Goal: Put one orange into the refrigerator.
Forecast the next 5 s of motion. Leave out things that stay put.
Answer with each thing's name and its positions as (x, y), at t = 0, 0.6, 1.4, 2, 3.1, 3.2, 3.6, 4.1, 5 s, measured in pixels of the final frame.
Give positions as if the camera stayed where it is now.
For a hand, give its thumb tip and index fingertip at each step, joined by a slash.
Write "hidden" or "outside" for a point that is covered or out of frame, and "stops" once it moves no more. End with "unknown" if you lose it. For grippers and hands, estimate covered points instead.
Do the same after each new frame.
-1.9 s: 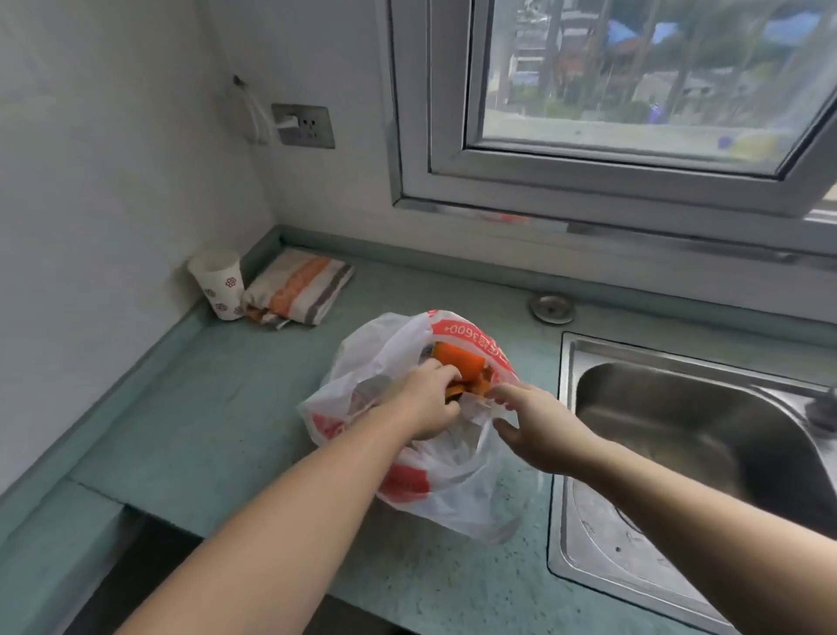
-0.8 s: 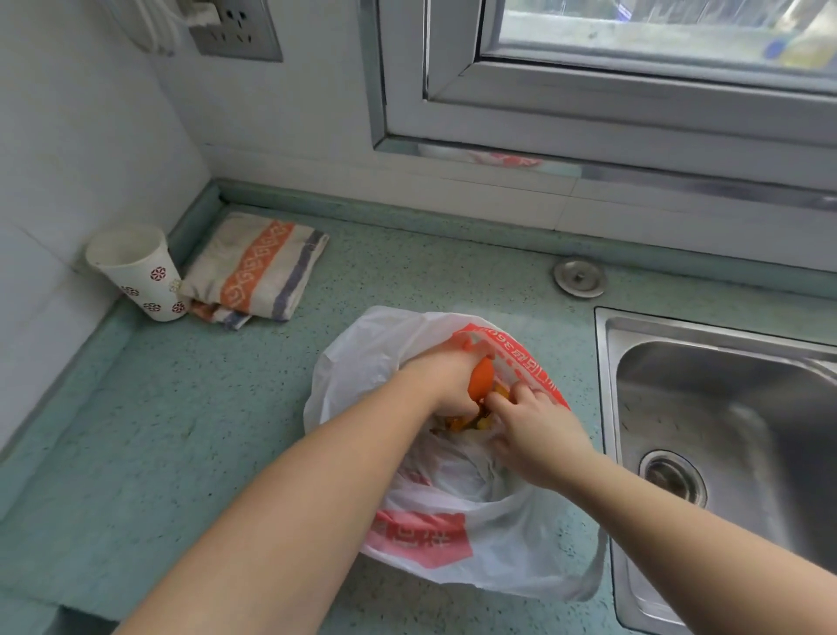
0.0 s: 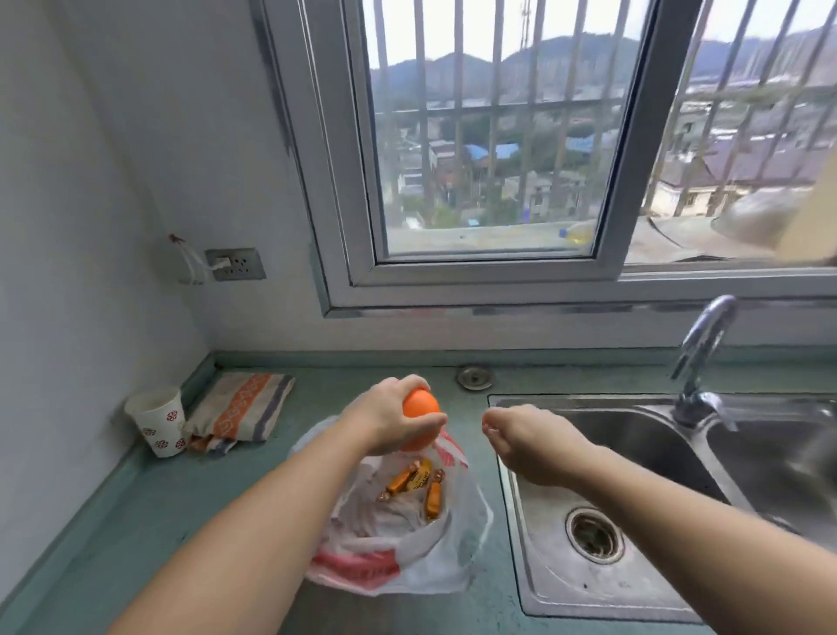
orange: (418, 412) (724, 425) hidden hidden hidden hidden hidden hidden hidden
left hand: (447, 417)/(432, 391) (783, 473)/(761, 391) unknown
right hand: (484, 423)/(490, 431) outside unknown

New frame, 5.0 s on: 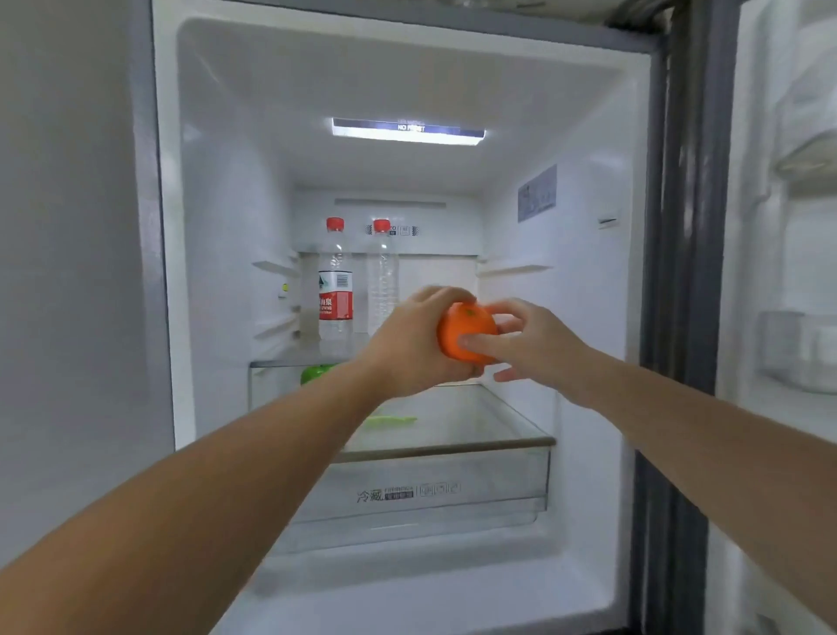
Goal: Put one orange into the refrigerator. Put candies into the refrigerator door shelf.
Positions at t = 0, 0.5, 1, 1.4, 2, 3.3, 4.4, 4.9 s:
orange: (467, 331) (409, 318) (417, 316) (414, 315) (412, 319) (386, 333) hidden hidden
left hand: (483, 368)/(472, 297) (416, 337)/(413, 288) (416, 325)/(413, 293) (412, 326)/(410, 292) (412, 323)/(409, 294) (584, 561)/(585, 462) unknown
right hand: (460, 338)/(474, 308) (415, 312)/(432, 306) (421, 317)/(427, 294) (414, 318)/(427, 296) (417, 317)/(433, 304) (671, 547)/(687, 453) unknown

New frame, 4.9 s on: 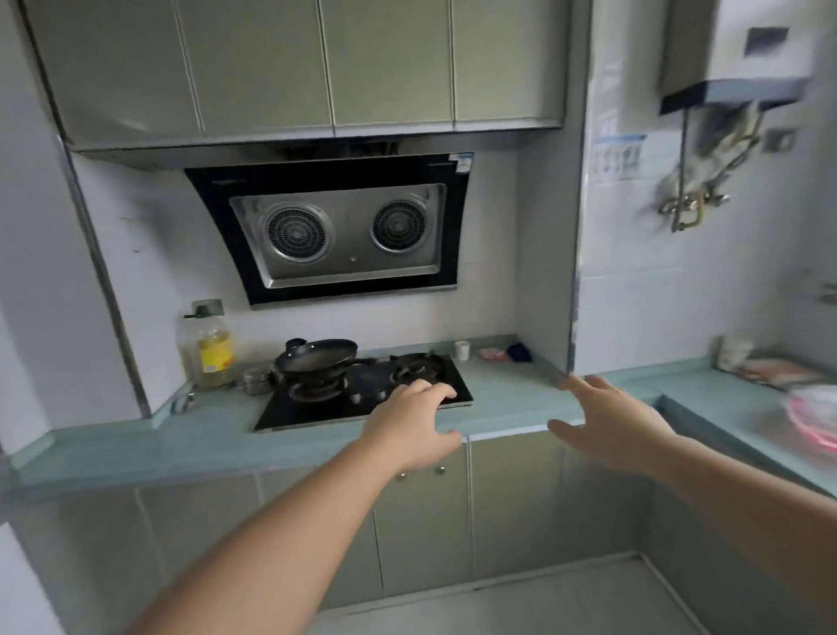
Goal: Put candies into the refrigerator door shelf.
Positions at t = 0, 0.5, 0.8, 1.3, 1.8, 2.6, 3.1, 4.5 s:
left hand: (459, 427)/(458, 387) (705, 419)/(701, 388) (728, 400)/(735, 378) (789, 400)/(799, 386) outside outside outside outside
right hand: (545, 414)/(554, 375) (817, 435)/(836, 405) (825, 410)/outside outside outside outside outside outside

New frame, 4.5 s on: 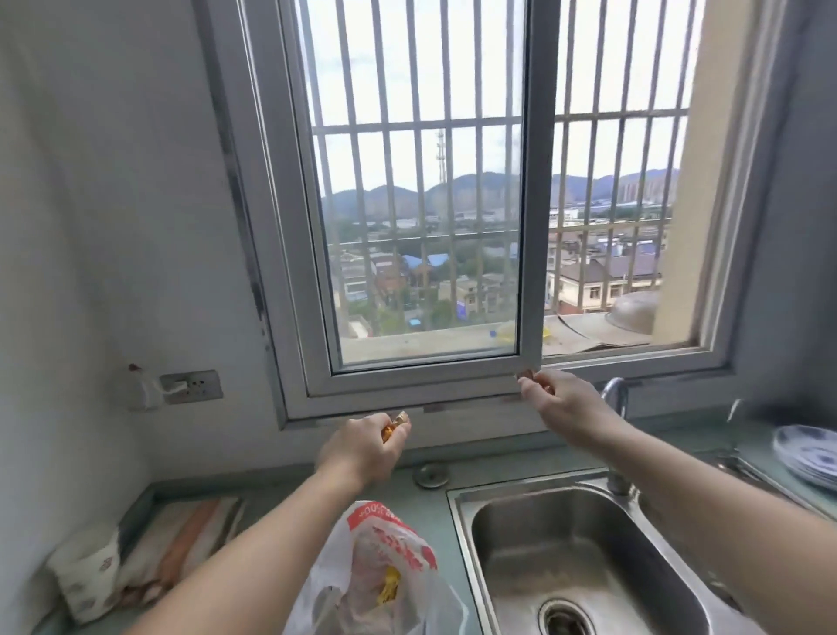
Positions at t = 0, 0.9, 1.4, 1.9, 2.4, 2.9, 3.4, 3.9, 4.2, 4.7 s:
gold-wrapped candy: (392, 426) outside hidden hidden hidden hidden hidden hidden hidden hidden

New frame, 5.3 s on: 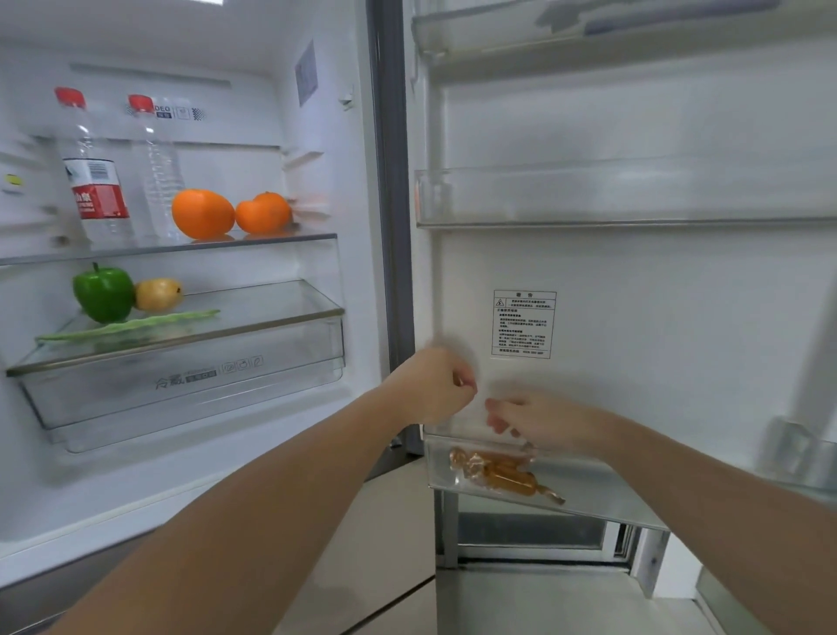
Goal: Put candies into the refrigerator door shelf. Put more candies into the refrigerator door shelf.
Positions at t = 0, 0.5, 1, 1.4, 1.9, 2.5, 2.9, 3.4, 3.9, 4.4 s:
left hand: (466, 384)/(468, 396) (595, 413)/(611, 386) outside unknown
right hand: (484, 403)/(487, 431) (666, 439)/(665, 398) unknown

